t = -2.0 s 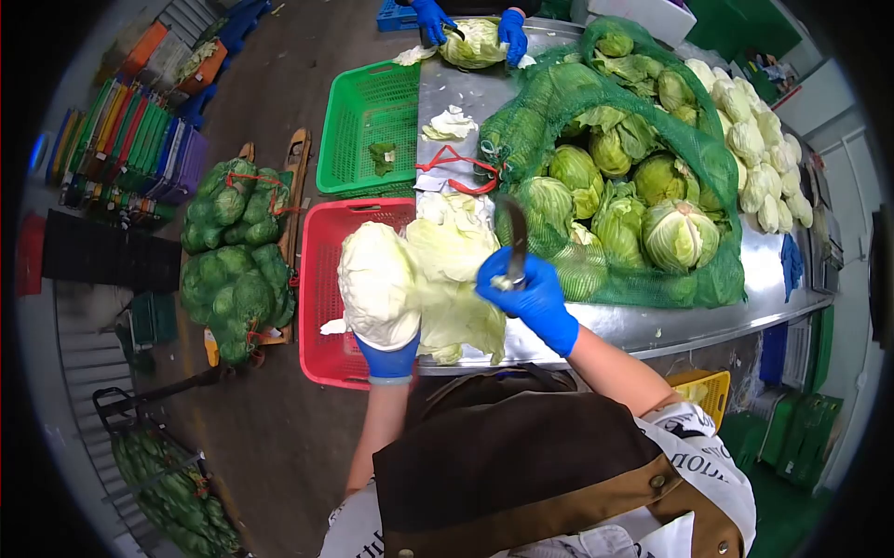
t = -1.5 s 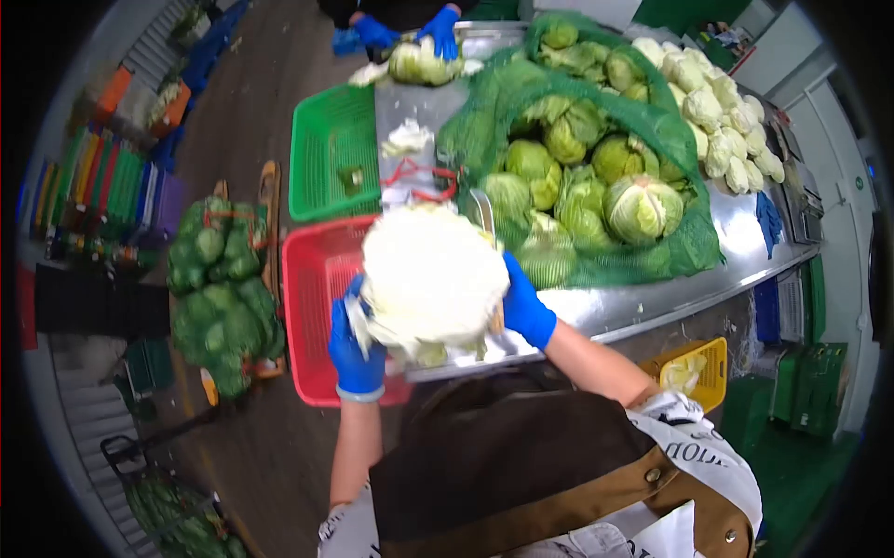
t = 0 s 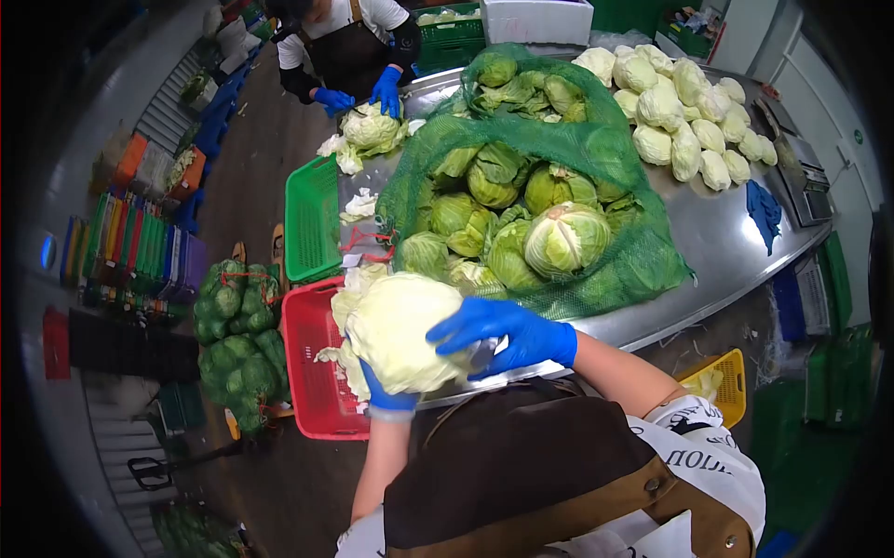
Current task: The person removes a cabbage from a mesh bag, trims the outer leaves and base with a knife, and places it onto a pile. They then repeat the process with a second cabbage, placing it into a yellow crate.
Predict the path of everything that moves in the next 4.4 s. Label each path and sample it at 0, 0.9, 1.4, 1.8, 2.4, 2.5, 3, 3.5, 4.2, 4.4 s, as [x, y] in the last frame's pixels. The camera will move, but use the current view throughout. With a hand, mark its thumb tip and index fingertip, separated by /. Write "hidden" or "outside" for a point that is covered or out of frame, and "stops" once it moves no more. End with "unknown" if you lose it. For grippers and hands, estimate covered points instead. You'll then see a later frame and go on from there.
curved knife: [482, 349] [738, 276] [738, 256] [737, 242] [525, 266] [486, 271] [460, 224] [430, 246] [396, 332] [393, 283]
pale peeled cabbage: [408, 332] [701, 271] [733, 243] [736, 221] stops
green cabbage: [423, 257] [423, 257] [423, 257] [423, 257] [423, 257] [423, 257] [421, 256] [412, 270] [388, 324] [372, 312]
bunch of pale cabbage leaves: [355, 314] [355, 314] [355, 314] [371, 326] [338, 322] [328, 328] stops
left hand: [352, 330]/[399, 294] [544, 232]/[554, 226] [405, 312]/[414, 309] [449, 369]/[419, 340] [368, 355]/[353, 334] [346, 358]/[331, 339] [407, 264]/[392, 243] [412, 283]/[387, 262] [368, 348]/[394, 342] [355, 353]/[367, 346]
right hand: [477, 381]/[446, 354] [726, 287]/[706, 275] [742, 259]/[732, 252] [728, 231]/[722, 226] [502, 291]/[499, 278] [468, 299]/[467, 281] [454, 254]/[451, 238] [428, 270]/[423, 253] [421, 346]/[397, 327] [401, 304]/[386, 280]

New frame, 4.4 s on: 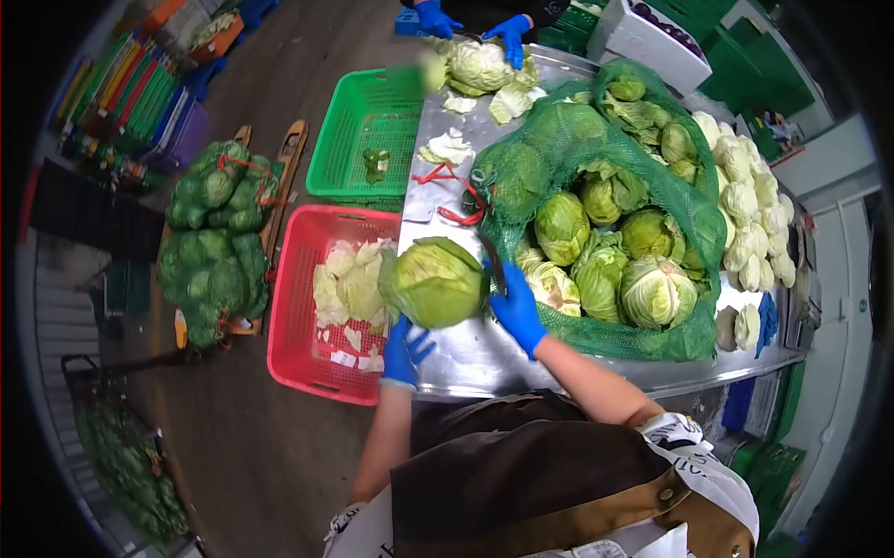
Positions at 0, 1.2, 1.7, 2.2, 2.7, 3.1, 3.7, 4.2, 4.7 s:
curved knife: [496, 268] hidden hidden [427, 305] hidden hidden hidden hidden hidden
green cabbage: [436, 282] [391, 337] [415, 326] [409, 315] [408, 309] [418, 316] [410, 312] [386, 322] [410, 348]
green outer cabbage leaves: hidden [458, 271] [443, 273] [443, 273] [443, 273] [443, 273] [443, 273] [446, 285] [452, 245]
left hand: [397, 322]/[406, 313] [404, 348]/[360, 312] [433, 337]/[376, 300] [435, 331]/[384, 293] [429, 310]/[381, 274] [444, 317]/[392, 281] [423, 305]/[385, 272] [391, 329]/[346, 320] [388, 368]/[376, 338]
right hand: [495, 295]/[490, 262] [472, 272]/[471, 259] [462, 347]/[461, 328] [452, 335]/[451, 328] [454, 322]/[455, 317] [457, 319]/[458, 317] [457, 315]/[456, 309] [458, 325]/[453, 316] [498, 267]/[498, 261]

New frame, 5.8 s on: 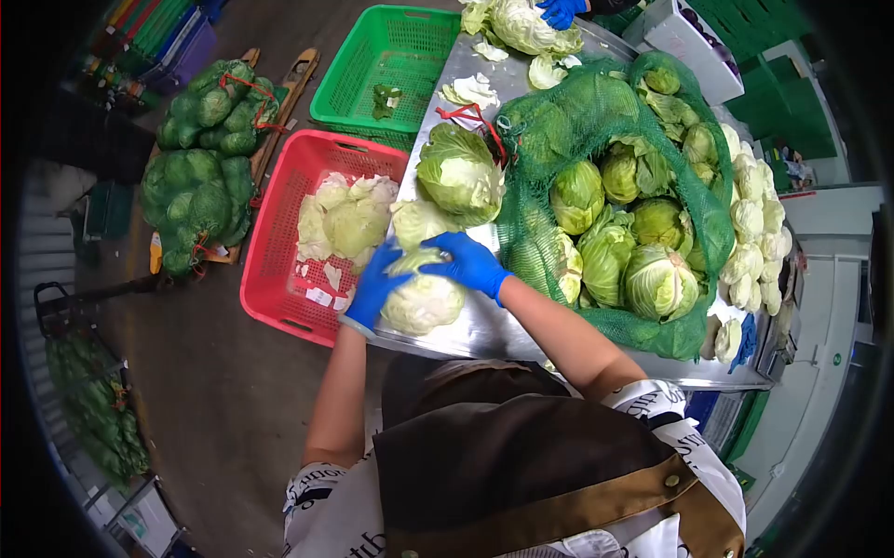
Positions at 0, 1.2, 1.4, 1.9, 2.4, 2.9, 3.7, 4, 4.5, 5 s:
curved knife: hidden hidden [459, 290] [441, 276] [439, 267] [474, 229] [493, 257] [480, 223] [512, 226] [501, 267]
green cabbage: [420, 294] [425, 302] [426, 299] [434, 294] [434, 291] [433, 305] [409, 269] [409, 254] [425, 279] [437, 266]
left hand: [408, 274]/[394, 240] [425, 319]/[394, 283] [417, 299]/[398, 279] [430, 287]/[406, 273] [423, 280]/[405, 269] [417, 320]/[399, 285] [393, 292]/[362, 265] [387, 280]/[360, 250] [380, 291]/[384, 262] [420, 298]/[403, 262]
right hand: [423, 274]/[429, 246] [458, 267]/[454, 253] [465, 305]/[460, 285] [474, 296]/[454, 273] [474, 286]/[455, 266] [467, 240]/[476, 228] [483, 272]/[485, 261] [459, 259]/[468, 242] [493, 261]/[488, 246] [488, 308]/[488, 282]

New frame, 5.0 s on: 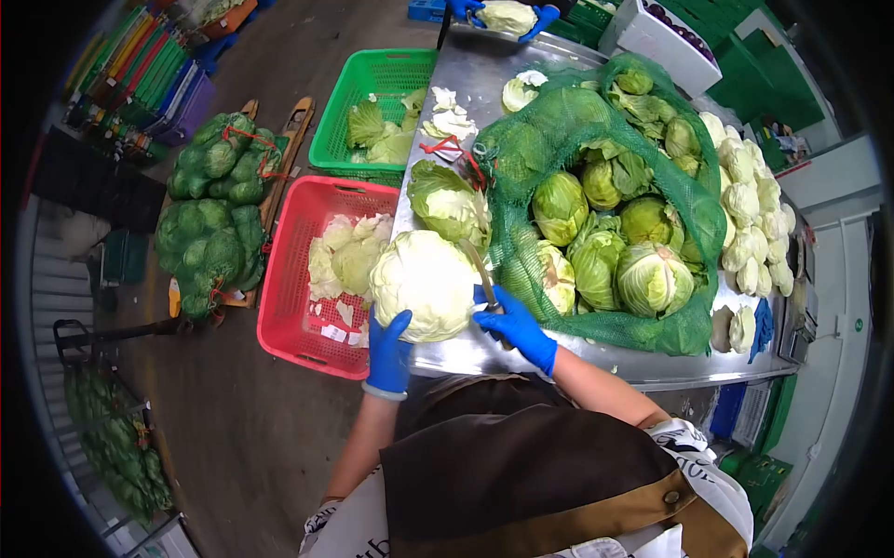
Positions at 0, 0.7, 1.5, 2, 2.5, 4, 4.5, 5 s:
curved knife: [483, 282] [441, 309] [433, 282] [472, 262] [444, 275] hidden [507, 323] [540, 270]
green cabbage: [423, 286] [425, 324] [430, 319] [427, 341] [424, 303] [406, 316] [396, 315] [440, 318]
bunch of pale cabbage leaves: [435, 259] [435, 259] [415, 260] [427, 267] hidden [462, 255] [480, 269] [480, 269]
left hand: [408, 315]/[394, 285] [409, 313]/[406, 304] [406, 308]/[409, 301] [391, 359]/[385, 308] [409, 330]/[372, 285] [377, 312]/[399, 278] [395, 312]/[412, 264] [475, 335]/[474, 311]
right hand: [474, 320]/[475, 298] [468, 324]/[451, 304] [455, 298]/[441, 280] [470, 280]/[479, 274] [462, 303]/[470, 261] [471, 314]/[476, 277] [476, 349]/[482, 317] [510, 325]/[511, 272]

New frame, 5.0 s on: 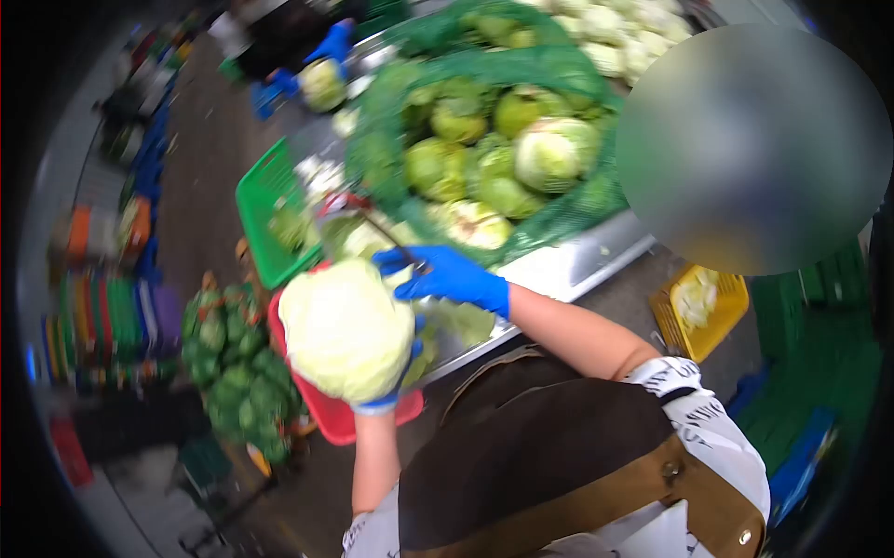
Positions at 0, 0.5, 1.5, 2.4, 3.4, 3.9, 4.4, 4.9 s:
curved knife: [391, 241] [638, 198] [715, 103] [538, 246] [504, 234] [486, 215] [401, 302] [411, 326]
green cabbage: [348, 331] [578, 249] [712, 93] stops
green and white cabbage: [468, 226] [468, 226] [468, 226] [468, 226] [466, 238] [450, 255] [413, 344] [397, 343]
bunch of pale cabbage leaves: [384, 244] [384, 244] [392, 288] [341, 337] stops
left hand: [393, 323]/[390, 305] [564, 233]/[578, 236] [500, 302]/[481, 283] [478, 246]/[470, 219] [419, 227]/[421, 221] [424, 283]/[393, 260] [409, 351]/[372, 351] [395, 340]/[349, 347]
right hand: [396, 298]/[377, 260] [638, 227]/[609, 223] [701, 98]/[697, 91] [524, 247]/[529, 238] [504, 247]/[505, 228] [477, 247]/[472, 211] [403, 314]/[388, 294] [434, 335]/[421, 322]

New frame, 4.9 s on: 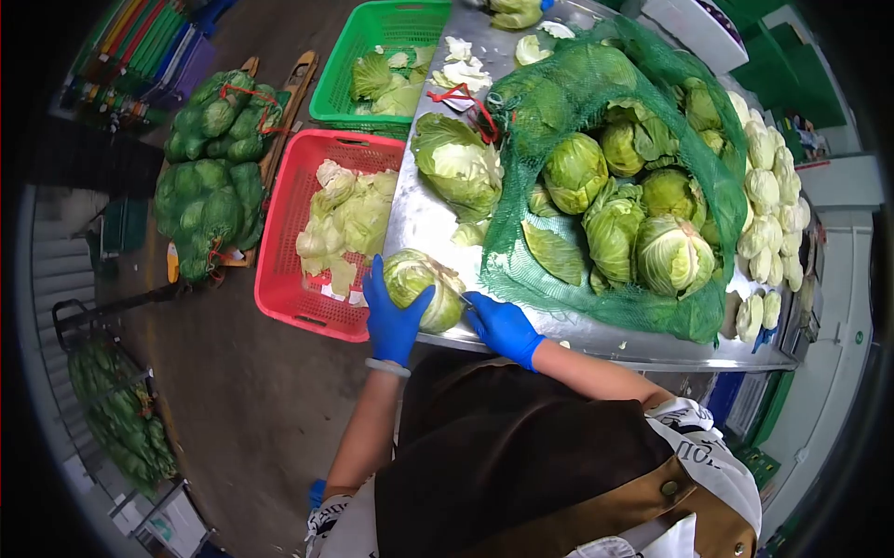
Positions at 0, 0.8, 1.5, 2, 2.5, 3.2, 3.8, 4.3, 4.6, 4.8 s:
curved knife: [454, 290] [459, 272] [475, 258] [491, 220] hidden hidden hidden [437, 256] [431, 251] [438, 210]
green and white cabbage: [422, 290] [431, 275] [413, 285] [447, 293] [434, 281] [422, 263] [420, 280] [428, 279] [427, 279] [432, 273]
left hand: [431, 294]/[375, 261] [439, 269]/[397, 236] [414, 284]/[361, 271] [434, 295]/[409, 263] [426, 275]/[386, 254] [416, 273]/[378, 249] [411, 287]/[378, 272] [423, 283]/[386, 269] stops
right hand: [469, 317]/[466, 294] [476, 301]/[473, 294] [478, 285]/[481, 280] [491, 227]/[495, 212] [463, 266]/[460, 244] [427, 221]/[415, 211] [476, 263]/[477, 241] [471, 274]/[458, 256] [472, 266]/[450, 245] [465, 233]/[456, 216]

